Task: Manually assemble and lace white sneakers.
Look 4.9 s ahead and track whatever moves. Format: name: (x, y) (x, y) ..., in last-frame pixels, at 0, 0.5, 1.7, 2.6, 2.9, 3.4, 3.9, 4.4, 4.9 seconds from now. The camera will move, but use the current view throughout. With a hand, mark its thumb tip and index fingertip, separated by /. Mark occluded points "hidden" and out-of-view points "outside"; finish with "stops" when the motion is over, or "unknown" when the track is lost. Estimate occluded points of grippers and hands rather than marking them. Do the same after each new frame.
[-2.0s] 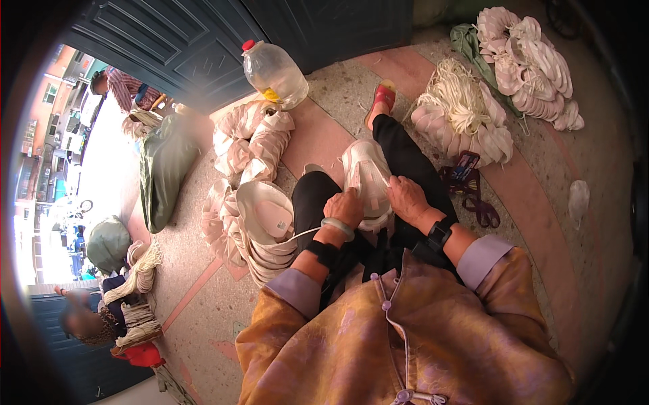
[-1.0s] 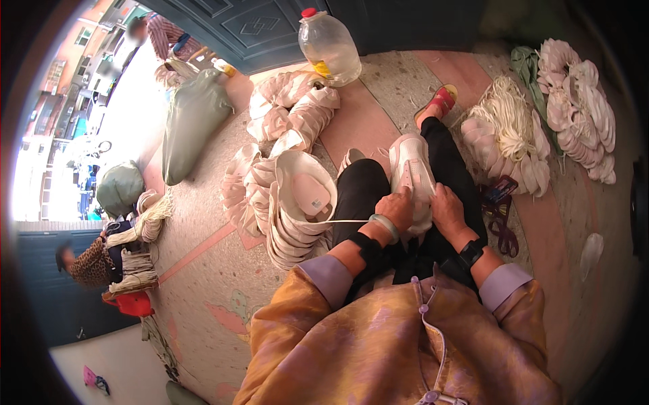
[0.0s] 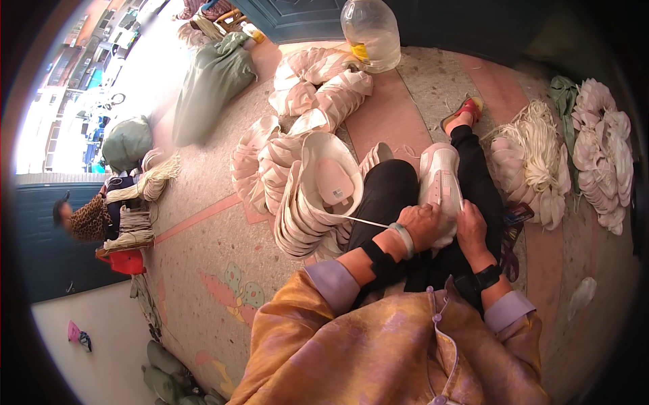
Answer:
flat white shoelace: hidden hidden hidden hidden (534, 187) (530, 181) (525, 192) (515, 185) (520, 198)
bundle of cream shoelaces: (537, 145) (537, 145) (537, 145) (537, 145) (537, 145) (537, 145) (537, 145) (556, 152) (553, 150)
left hand: (439, 231)/(434, 211) (430, 241)/(431, 221) (361, 213)/(357, 222) (366, 228)/(359, 229) (364, 225)/(358, 227) (362, 227)/(355, 229) (365, 226)/(357, 229) (440, 228)/(439, 203) (479, 254)/(483, 234)
right hand: (460, 214)/(464, 203) (462, 215)/(466, 202) (488, 209)/(495, 196) (528, 199)/(527, 198) (532, 187)/(533, 189) (530, 180)/(531, 183) (511, 201)/(516, 203) (469, 212)/(473, 208) (472, 240)/(476, 236)

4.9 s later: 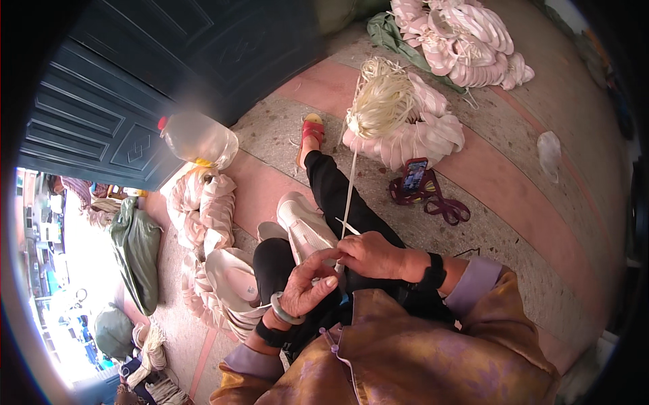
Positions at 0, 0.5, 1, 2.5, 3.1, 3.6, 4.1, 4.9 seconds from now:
white sneaker upper: (306, 233) (306, 233) (306, 233) (306, 233) (306, 233) (310, 232) (308, 232) (301, 246)
flat white shoelace: hidden hidden hidden hidden hidden hidden (401, 141) (364, 283)
flat white shoelace: (350, 192) (374, 191) (404, 198) (422, 181) stops
left hand: (335, 279)/(338, 254) (374, 233)/(382, 233) (406, 252)/(408, 253) (332, 261)/(337, 242) (338, 285)/(340, 261) (325, 279)/(327, 264) (319, 286)/(318, 268) (350, 313)/(349, 295)
right hand: (341, 261)/(343, 254) (366, 279)/(373, 273) (385, 148)/(393, 151) (425, 106)/(423, 94) (418, 143)/(409, 133) (404, 140)/(401, 141) (403, 143)/(405, 144) (385, 267)/(388, 264)

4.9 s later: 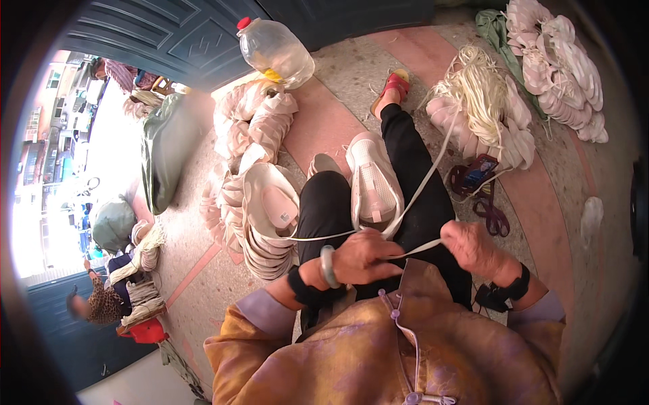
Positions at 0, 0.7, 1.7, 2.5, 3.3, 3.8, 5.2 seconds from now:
flat white shoelace: (418, 249) (385, 243) (385, 243) (404, 230) (403, 235) (410, 232) (383, 237)
left hand: (396, 275)/(401, 256) (362, 205)/(351, 207) (368, 209)/(363, 207) (378, 237)/(379, 228) (385, 241)/(393, 234) (333, 249)/(334, 250) (380, 220)/(380, 217)
right hand: (445, 241)/(450, 239) (388, 193)/(398, 189) (404, 194)/(404, 189) (431, 191)/(432, 183) (424, 227)/(421, 225) (470, 218)/(473, 221) (383, 215)/(381, 211)

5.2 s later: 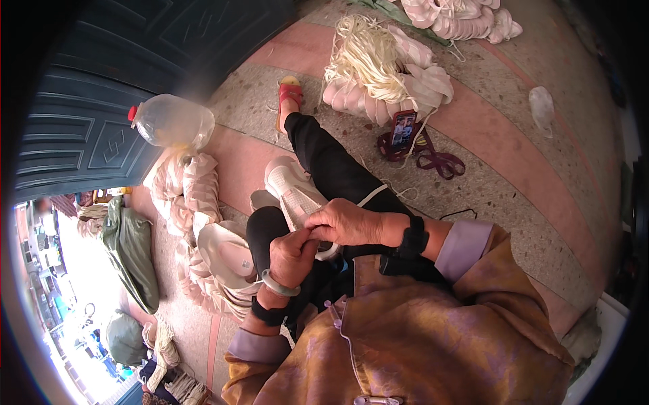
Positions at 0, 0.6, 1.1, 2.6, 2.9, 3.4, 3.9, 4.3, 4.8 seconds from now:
white sneaker upper: (298, 199) (298, 199) (298, 199) (307, 211) (307, 211) (308, 211) (307, 211) (310, 211) (304, 213)
flat white shoelace: (327, 253) (326, 253) (367, 194) (356, 176) (357, 174) (358, 175) (356, 174) (356, 172) (351, 174)
left hand: (315, 239)/(314, 237) (310, 234)/(305, 236) (301, 230)/(299, 228) (292, 194)/(282, 191) (293, 193)/(282, 195) (292, 193)/(283, 190) (292, 194)/(283, 192) (291, 196)/(284, 193) (283, 208)/(277, 202)
right hand: (313, 236)/(311, 231) (310, 230)/(305, 226) (304, 225)/(304, 221) (303, 183)/(305, 183) (303, 183)/(304, 183) (303, 183)/(304, 183) (300, 182)/(301, 183) (300, 187)/(299, 187) (297, 186)/(299, 183)

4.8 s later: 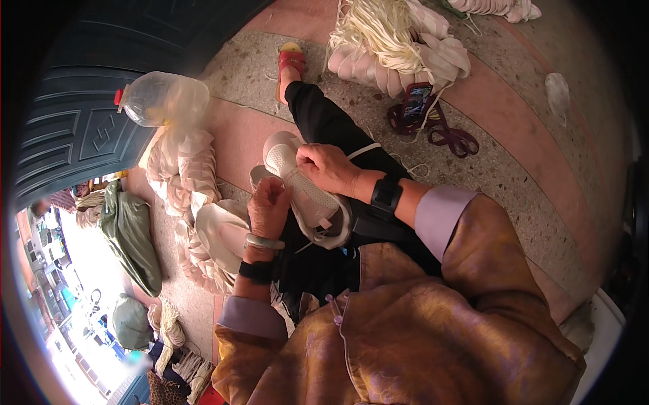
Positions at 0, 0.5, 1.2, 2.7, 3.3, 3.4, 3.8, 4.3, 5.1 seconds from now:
flat white shoelace: (362, 151) (356, 150) (358, 149) (295, 179) (271, 188) (272, 189) (282, 180) (269, 188) (277, 188)
left hand: (286, 189)/(279, 182) (291, 191)/(283, 185) (293, 187)/(286, 182) (279, 191)/(280, 195) (194, 297)/(197, 304) (208, 280)/(208, 285) (274, 205)/(269, 192) (233, 225)/(233, 228) (201, 264)/(197, 262)
right hand: (301, 166)/(303, 162) (298, 170)/(298, 167) (307, 167)/(302, 166) (294, 188)/(300, 173) (295, 187)/(300, 170) (294, 186)/(300, 170) (294, 187)/(298, 170) (303, 184)/(300, 170) (368, 146)/(365, 144)

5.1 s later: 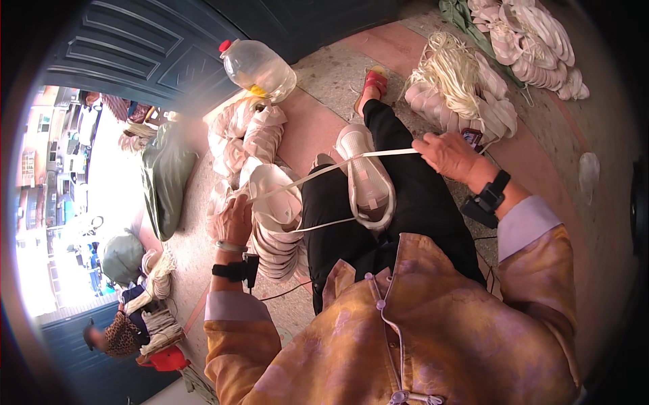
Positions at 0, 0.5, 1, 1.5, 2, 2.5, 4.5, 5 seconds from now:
flat white shoelace: (350, 159) (355, 156) (338, 164) (335, 165) (333, 167) (347, 161) (314, 180) (330, 166)
left hand: (248, 203)/(244, 200) (254, 193)/(249, 192) (250, 198)/(248, 197) (262, 191)/(260, 192) (251, 201)/(249, 203) (229, 219)/(228, 221) (108, 214)/(110, 219) (143, 242)/(146, 246)
right hand: (428, 151)/(426, 149) (457, 136)/(457, 124) (374, 154)/(373, 148) (371, 148)/(375, 150) (362, 153)/(372, 151) (395, 158)/(393, 149) unknown

